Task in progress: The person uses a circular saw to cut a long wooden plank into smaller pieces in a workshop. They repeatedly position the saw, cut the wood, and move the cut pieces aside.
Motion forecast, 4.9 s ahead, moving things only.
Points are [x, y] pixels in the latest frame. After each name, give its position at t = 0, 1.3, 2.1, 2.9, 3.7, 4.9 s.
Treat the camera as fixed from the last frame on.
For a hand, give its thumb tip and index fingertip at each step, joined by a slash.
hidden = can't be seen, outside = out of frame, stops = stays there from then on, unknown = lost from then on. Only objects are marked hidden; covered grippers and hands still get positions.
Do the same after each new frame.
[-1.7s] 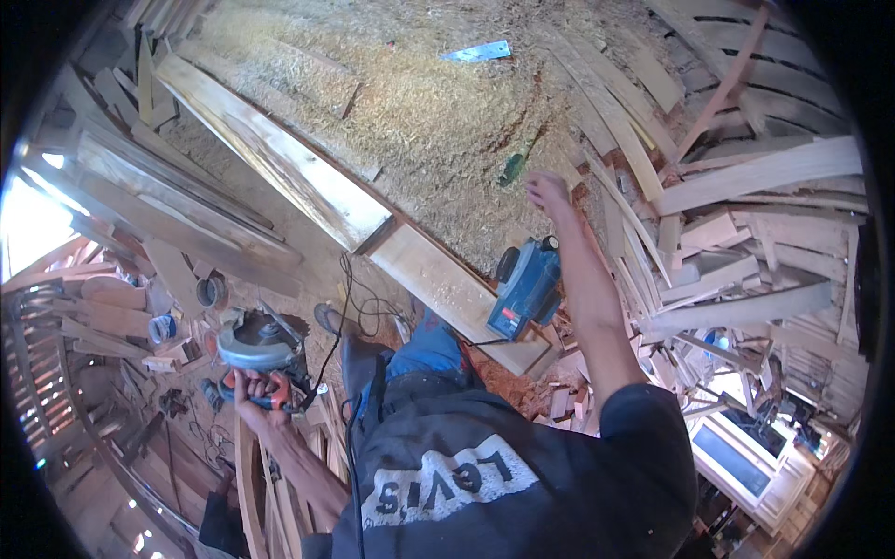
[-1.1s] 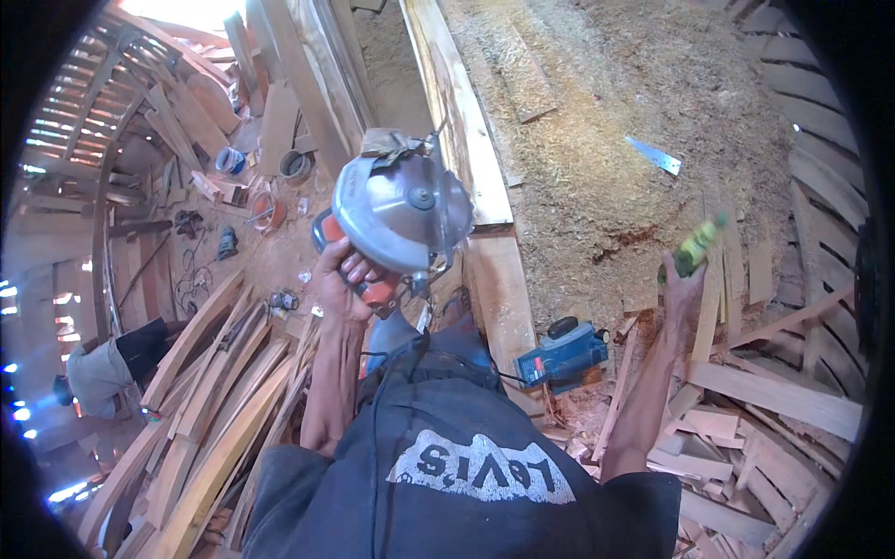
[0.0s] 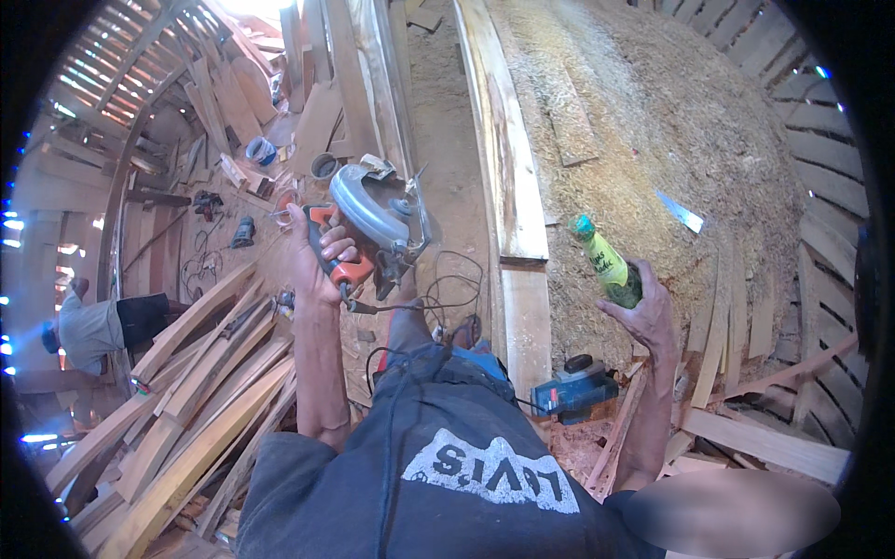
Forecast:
orange and silver circular saw: [372, 231] [325, 93] [321, 88] [361, 109] [464, 180] [644, 304]
green plastic bottle: [608, 264] [400, 27] [387, 22] [418, 43] [666, 303] hidden
left hand: [285, 208]/[328, 219] [280, 114]/[288, 104] [279, 114]/[285, 100] [310, 132]/[310, 139] [410, 163]/[406, 169] [592, 184]/[597, 207]
right hand: [601, 301]/[626, 262] [442, 20]/[428, 6] [426, 7]/outside [467, 26]/[456, 12] [640, 294]/[654, 300] [698, 317]/[680, 311]

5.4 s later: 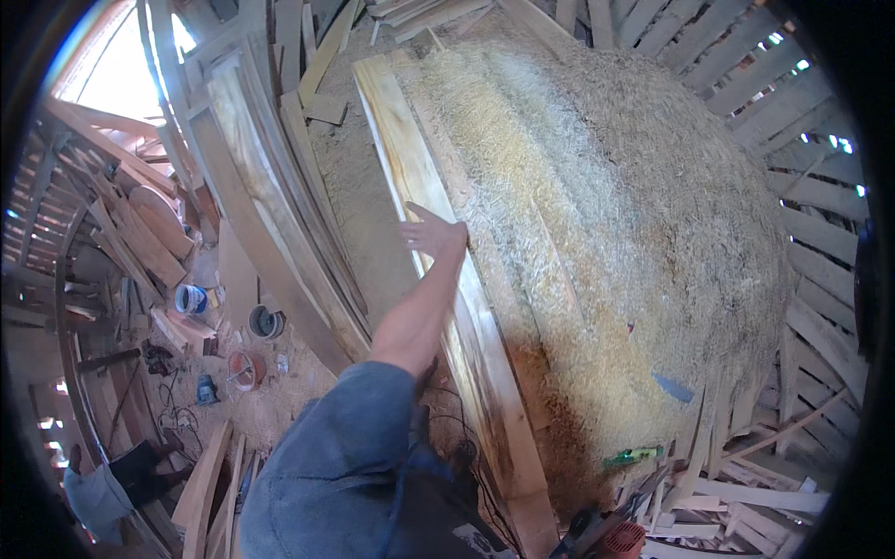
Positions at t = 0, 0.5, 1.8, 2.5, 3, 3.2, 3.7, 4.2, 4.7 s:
orange and silver circular saw: hidden hidden outside [546, 539] [536, 520] [535, 521] [534, 514] [535, 489] [542, 500]
long pale wooden plank: [450, 273] [448, 222] [513, 449] [553, 512] stops
left hand: [463, 223]/[403, 208] [453, 185]/[406, 166] [474, 442]/[541, 414] [440, 413]/[428, 391] [519, 525]/[518, 513] [524, 516]/[524, 507] [454, 482]/[444, 471] [499, 461]/[475, 431] [542, 536]/[544, 520]

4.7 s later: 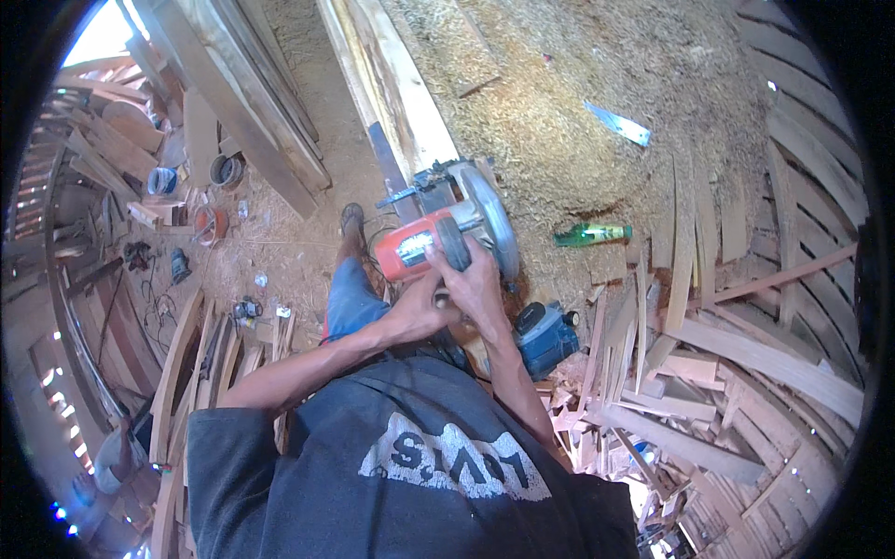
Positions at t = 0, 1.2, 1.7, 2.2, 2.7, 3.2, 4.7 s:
left hand: [458, 297]/[461, 275] [496, 257]/[469, 235] [497, 256]/[467, 228] [491, 250]/[464, 226] [383, 188]/[374, 189] [410, 187]/[405, 193] [389, 183]/[386, 189]
right hand: [430, 250]/[447, 243] [497, 301]/[500, 308] [510, 291]/[516, 291] [472, 294]/[490, 259] [447, 249]/[455, 253] [447, 243]/[459, 247] [441, 232]/[452, 237]

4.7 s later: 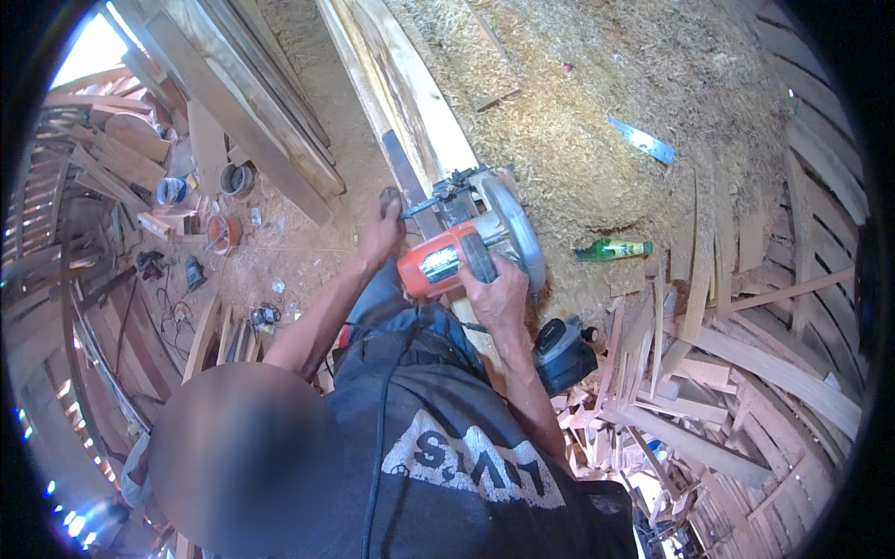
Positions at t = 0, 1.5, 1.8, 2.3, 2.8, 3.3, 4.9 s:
orange and silver circular saw: [470, 243] [476, 257] [470, 242] [462, 228] [454, 216] [451, 206] [456, 184]
left hand: [405, 201]/[402, 205] [427, 215]/[402, 194] [430, 198]/[393, 176] [420, 184]/[389, 158] [396, 130]/[365, 77] [397, 132]/[377, 70] [384, 143]/[376, 98]
right hand: [463, 262]/[474, 264] [467, 268]/[484, 270] [459, 247]/[479, 256] [449, 230]/[468, 238] [446, 228]/[463, 234] [445, 229]/[459, 233] [394, 175]/[414, 179]

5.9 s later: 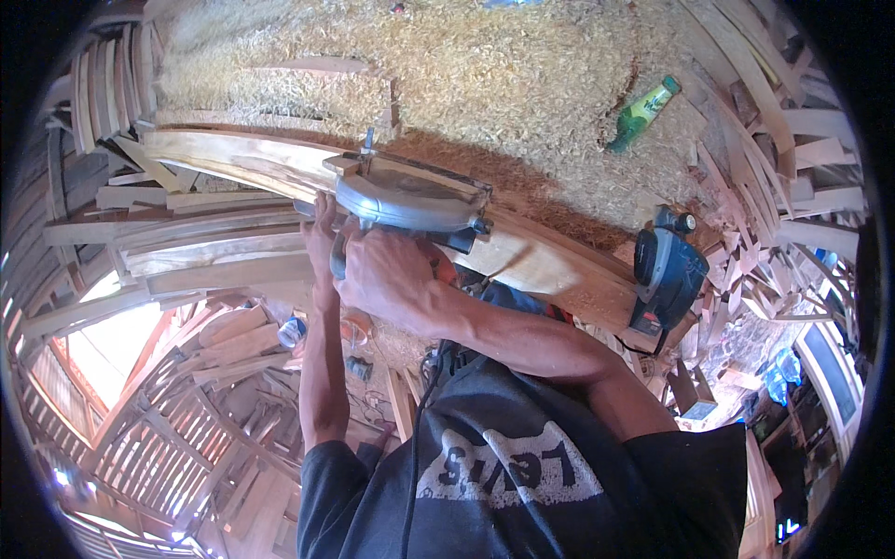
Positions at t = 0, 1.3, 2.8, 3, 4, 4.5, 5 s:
orange and silver circular saw: [408, 217] [366, 200] [310, 181] [307, 181] [286, 176] [273, 170] [263, 169]
left hand: [357, 217]/[330, 193] [320, 210]/[314, 193] [287, 189]/[278, 173] [285, 187]/[279, 174] [272, 176]/[269, 163] [263, 171]/[262, 161] [259, 168]/[240, 161]
right hand: [349, 276]/[367, 267] [310, 258]/[319, 247] [258, 226]/[278, 219] [255, 224]/[275, 213] [240, 201]/[262, 183] [230, 194]/[251, 176] [222, 193]/[246, 179]

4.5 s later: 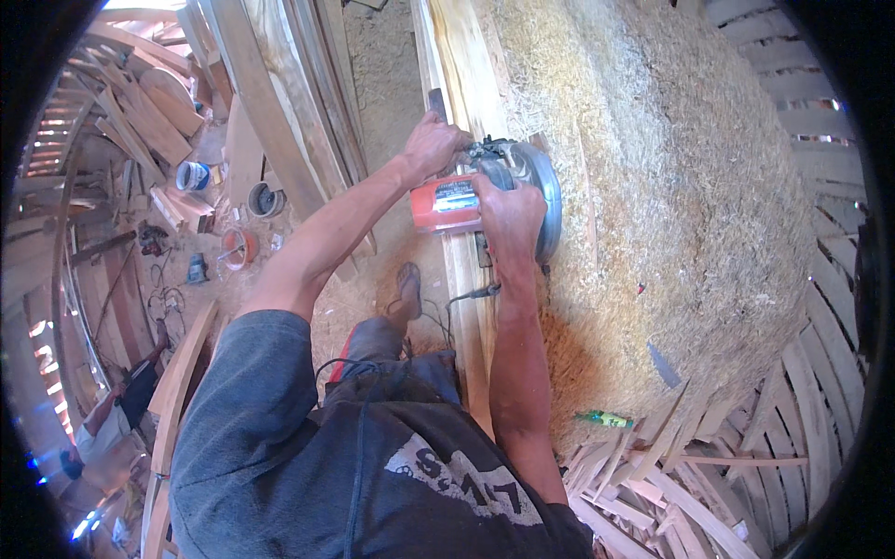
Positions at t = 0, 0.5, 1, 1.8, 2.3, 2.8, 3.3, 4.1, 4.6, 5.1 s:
orange and silver circular saw: [489, 196] [488, 183] [485, 171] [481, 141] [484, 138] [480, 135] [477, 130] [477, 95] [471, 102] [467, 85]
long pale wooden plank: [480, 126] [480, 126] [480, 126] [480, 126] [462, 116] [463, 98] [466, 91] [468, 56] stops
left hand: [460, 155]/[468, 147] [460, 145]/[462, 115] [458, 144]/[450, 118] [452, 107]/[455, 90] [477, 11]/outside [474, 8]/outside [483, 13]/outside [437, 76]/[419, 81] [444, 78]/[443, 92] [442, 66]/[437, 81]
right hand: [481, 175]/[495, 189] [478, 158]/[488, 180] [475, 145]/[489, 165] [466, 133]/[482, 146] [459, 152]/[474, 167] [463, 153]/[478, 164] [468, 143]/[480, 157] [463, 99]/[476, 113] [464, 78]/[476, 94] [461, 55]/[471, 70]

